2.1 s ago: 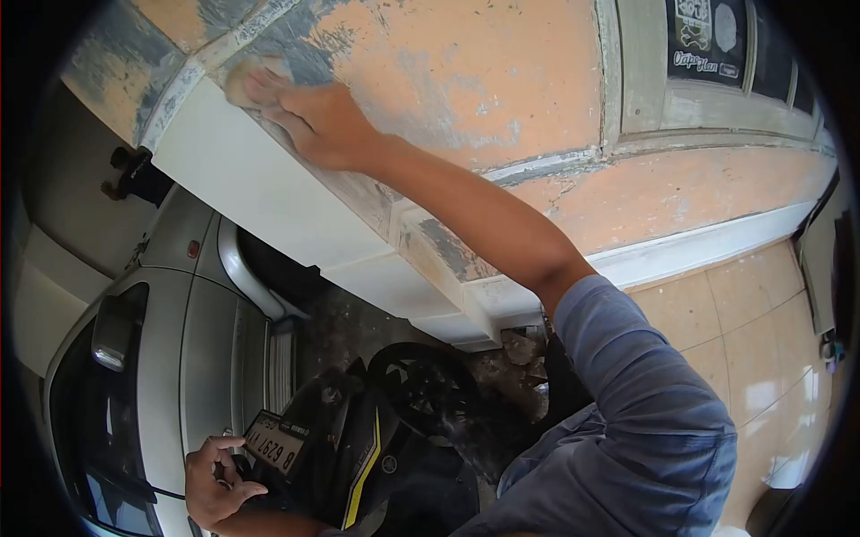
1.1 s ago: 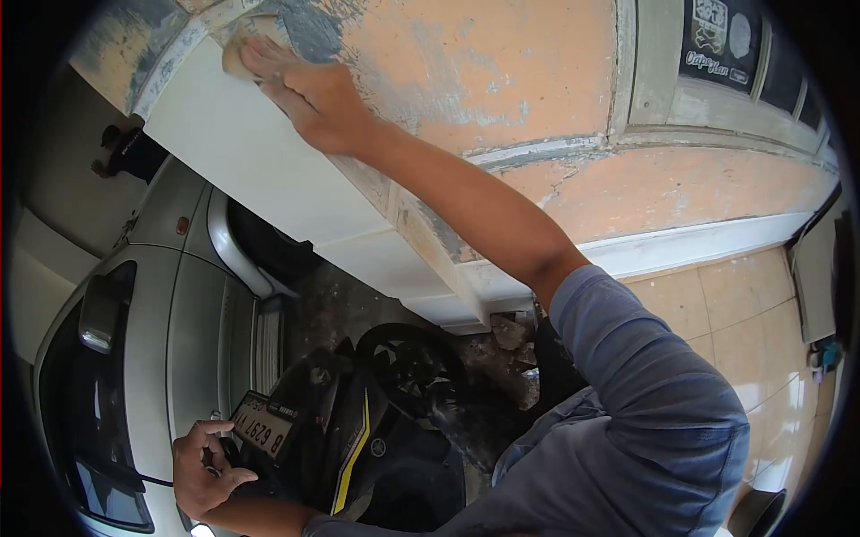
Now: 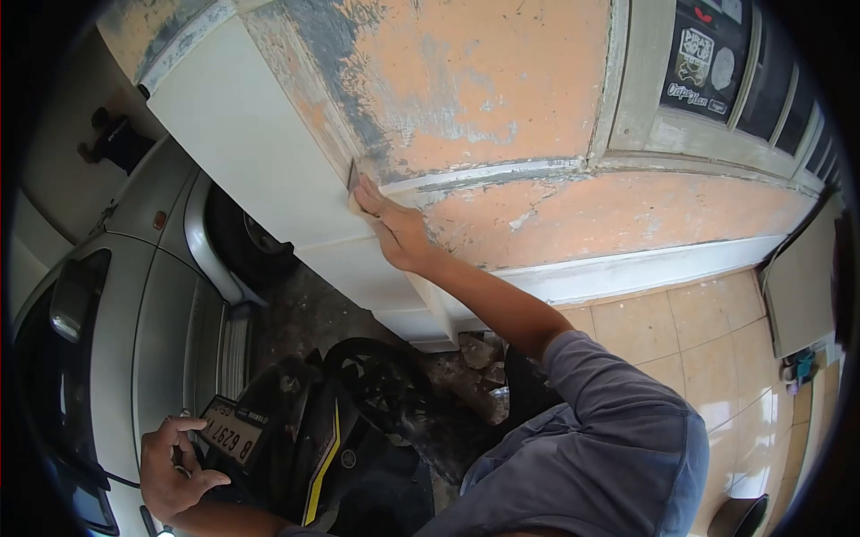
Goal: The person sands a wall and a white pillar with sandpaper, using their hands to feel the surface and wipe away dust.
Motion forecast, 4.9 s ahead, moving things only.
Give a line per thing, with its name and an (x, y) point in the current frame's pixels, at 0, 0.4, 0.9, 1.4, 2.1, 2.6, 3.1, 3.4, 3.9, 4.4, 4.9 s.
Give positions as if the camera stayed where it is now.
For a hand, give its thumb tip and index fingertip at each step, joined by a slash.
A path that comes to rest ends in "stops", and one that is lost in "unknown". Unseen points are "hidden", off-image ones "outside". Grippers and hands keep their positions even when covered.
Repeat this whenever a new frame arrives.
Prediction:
worn piece of sandpaper: (363, 185) (368, 193) (349, 162) (348, 152) (251, 19) (343, 156) (477, 252) (533, 292) (520, 325) (500, 328) (521, 330)
left hand: (234, 482)/(196, 426) (233, 483)/(195, 426) (234, 484)/(199, 425) (230, 486)/(196, 429) (234, 487)/(200, 431) (234, 473)/(200, 425) (337, 116)/(314, 56) (418, 268)/(392, 222) (297, 209)/(250, 219) (326, 130)/(247, 135) (341, 118)/(243, 122)
right hand: (363, 205)/(352, 177) (371, 212)/(360, 187) (354, 183)/(342, 157) (353, 189)/(345, 159) (271, 59)/(256, 28) (354, 187)/(342, 157) (495, 255)/(497, 268) (543, 282)/(542, 293) (531, 320)/(538, 329) (513, 322)/(520, 331) (532, 335)/(527, 340)

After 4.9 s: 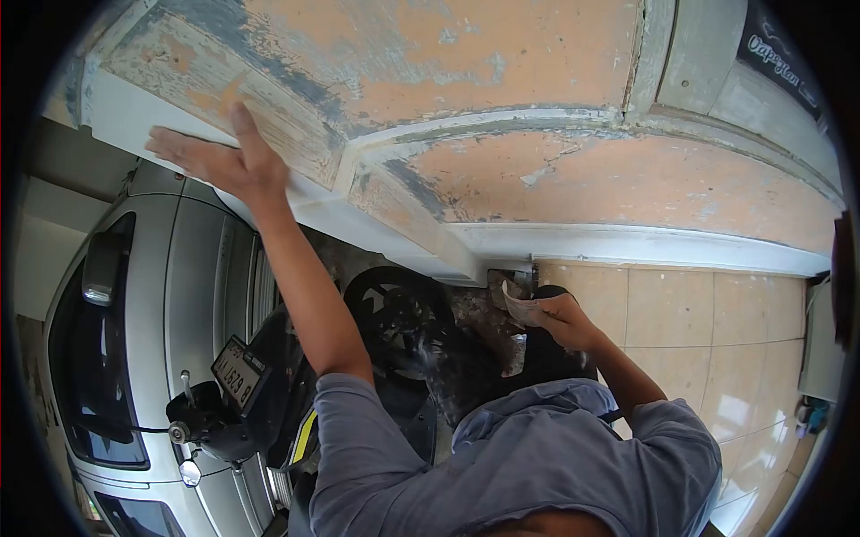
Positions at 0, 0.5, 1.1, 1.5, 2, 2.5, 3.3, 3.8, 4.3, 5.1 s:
worn piece of sandpaper: (521, 306) (439, 279) (269, 278) (293, 213) (169, 160) (130, 121) (204, 160) (136, 119) (133, 121) (164, 131)
left hand: (241, 102)/(161, 133) (374, 243)/(354, 217) (289, 278)/(264, 272) (319, 209)/(285, 201) (189, 147)/(157, 136) (155, 104)/(116, 102) (232, 160)/(203, 139) (171, 115)/(140, 95) (179, 132)/(153, 114) (194, 132)/(164, 109)
right hand: (531, 315)/(527, 319) (461, 272)/(443, 264) (454, 272)/(451, 263) (482, 277)/(477, 269) (521, 260)/(516, 248) (571, 179)/(563, 144) (649, 88)/(671, 52) (654, 91)/(668, 61) stops

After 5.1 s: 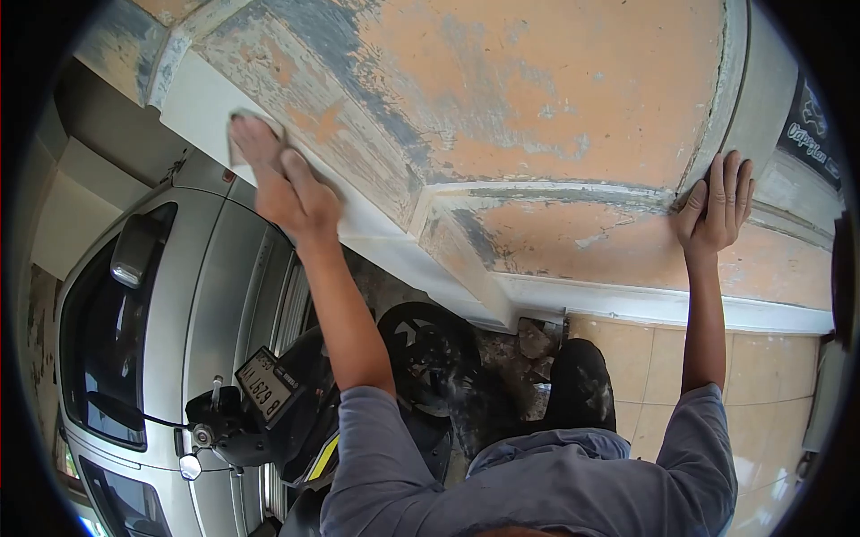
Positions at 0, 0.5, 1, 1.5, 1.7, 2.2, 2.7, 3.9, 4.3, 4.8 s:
worn piece of sandpaper: (253, 140) (239, 156) (256, 189) (314, 197) (248, 136) (220, 117) (201, 125) (285, 186) (333, 220) (307, 219)
left hand: (287, 150)/(255, 116) (278, 167)/(254, 142) (277, 193)/(255, 176) (345, 203)/(319, 174) (283, 136)/(244, 108) (257, 124)/(241, 99) (246, 144)/(229, 127) (312, 186)/(282, 162) (349, 218)/(322, 193) (327, 215)/(299, 199)

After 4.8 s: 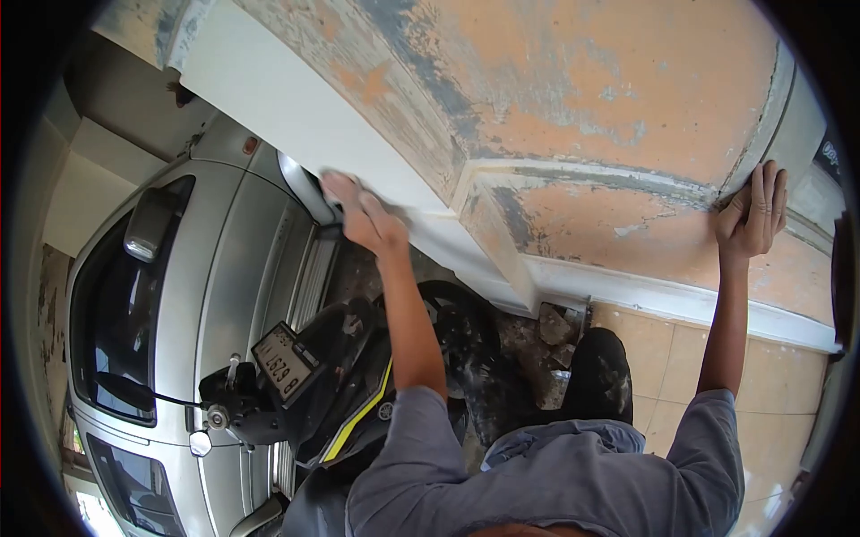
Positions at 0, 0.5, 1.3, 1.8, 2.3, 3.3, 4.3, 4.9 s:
worn piece of sandpaper: (339, 189) (317, 148) (387, 185) (394, 185) (393, 197) (350, 199) (392, 180) (267, 84)
left hand: (361, 186)/(330, 168) (349, 150)/(317, 125) (411, 184)/(380, 155) (419, 201)/(399, 171) (413, 203)/(394, 178) (371, 195)/(343, 175) (421, 183)/(403, 149) (305, 94)/(312, 89)

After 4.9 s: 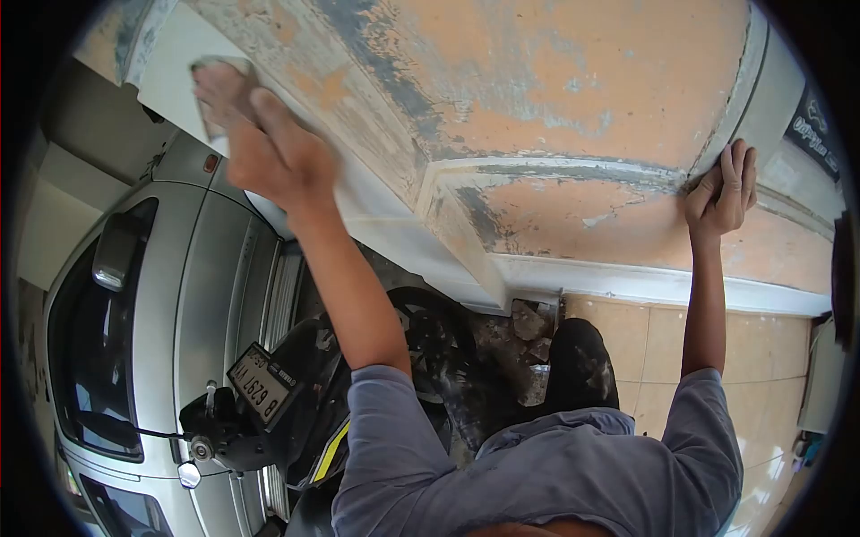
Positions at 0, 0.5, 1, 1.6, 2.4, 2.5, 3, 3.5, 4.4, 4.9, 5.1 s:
worn piece of sandpaper: (223, 95) (195, 68) (200, 91) (322, 165) (253, 131) (275, 163) (334, 208) (362, 222) (405, 241) (407, 251) (338, 236)
left hand: (262, 103)/(269, 98) (248, 73)/(236, 62) (251, 103)/(215, 76) (373, 173)/(332, 150) (287, 137)/(249, 124) (309, 168)/(267, 157) (360, 214)/(332, 199) (390, 225)/(365, 219) (423, 242)/(393, 227) (426, 251)/(398, 241) (352, 233)/(357, 229)

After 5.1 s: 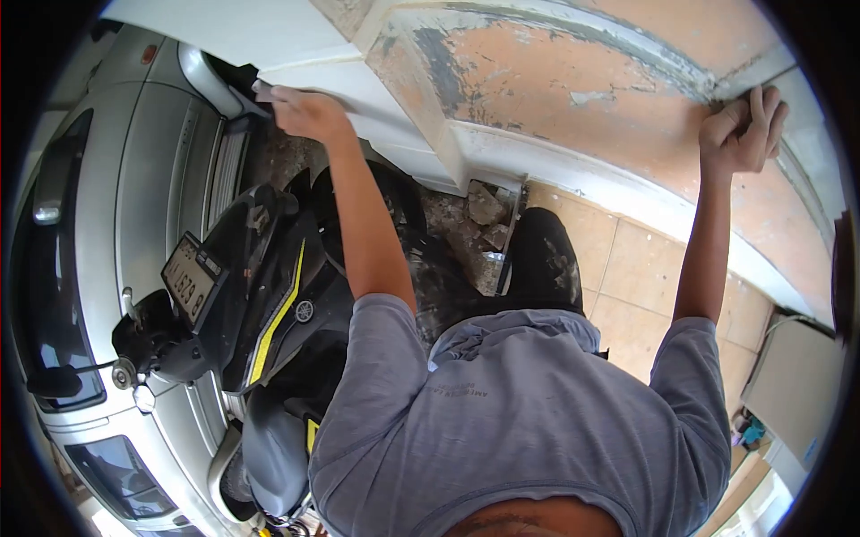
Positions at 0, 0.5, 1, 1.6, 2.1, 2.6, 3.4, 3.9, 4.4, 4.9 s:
worn piece of sandpaper: (267, 93) (344, 122) (384, 149) (348, 141) (352, 145) (325, 112) (347, 77) (349, 154) (509, 183) (549, 193)
left hand: (283, 86)/(292, 84) (365, 116)/(336, 114) (403, 145)/(378, 138) (358, 134)/(355, 131) (358, 138)/(350, 137) (352, 105)/(316, 97) (366, 91)/(356, 65) (327, 154)/(341, 128) (373, 178)/(367, 166) (299, 176)/(284, 170)
right hand: (751, 104)/(754, 86) (741, 99)/(751, 82) (743, 99)/(753, 83) (736, 98)/(745, 80) (738, 97)/(748, 80) (746, 99)/(754, 84) (745, 97)/(754, 85) (656, 138)/(674, 111) (527, 179)/(515, 163) (564, 184)/(554, 168)

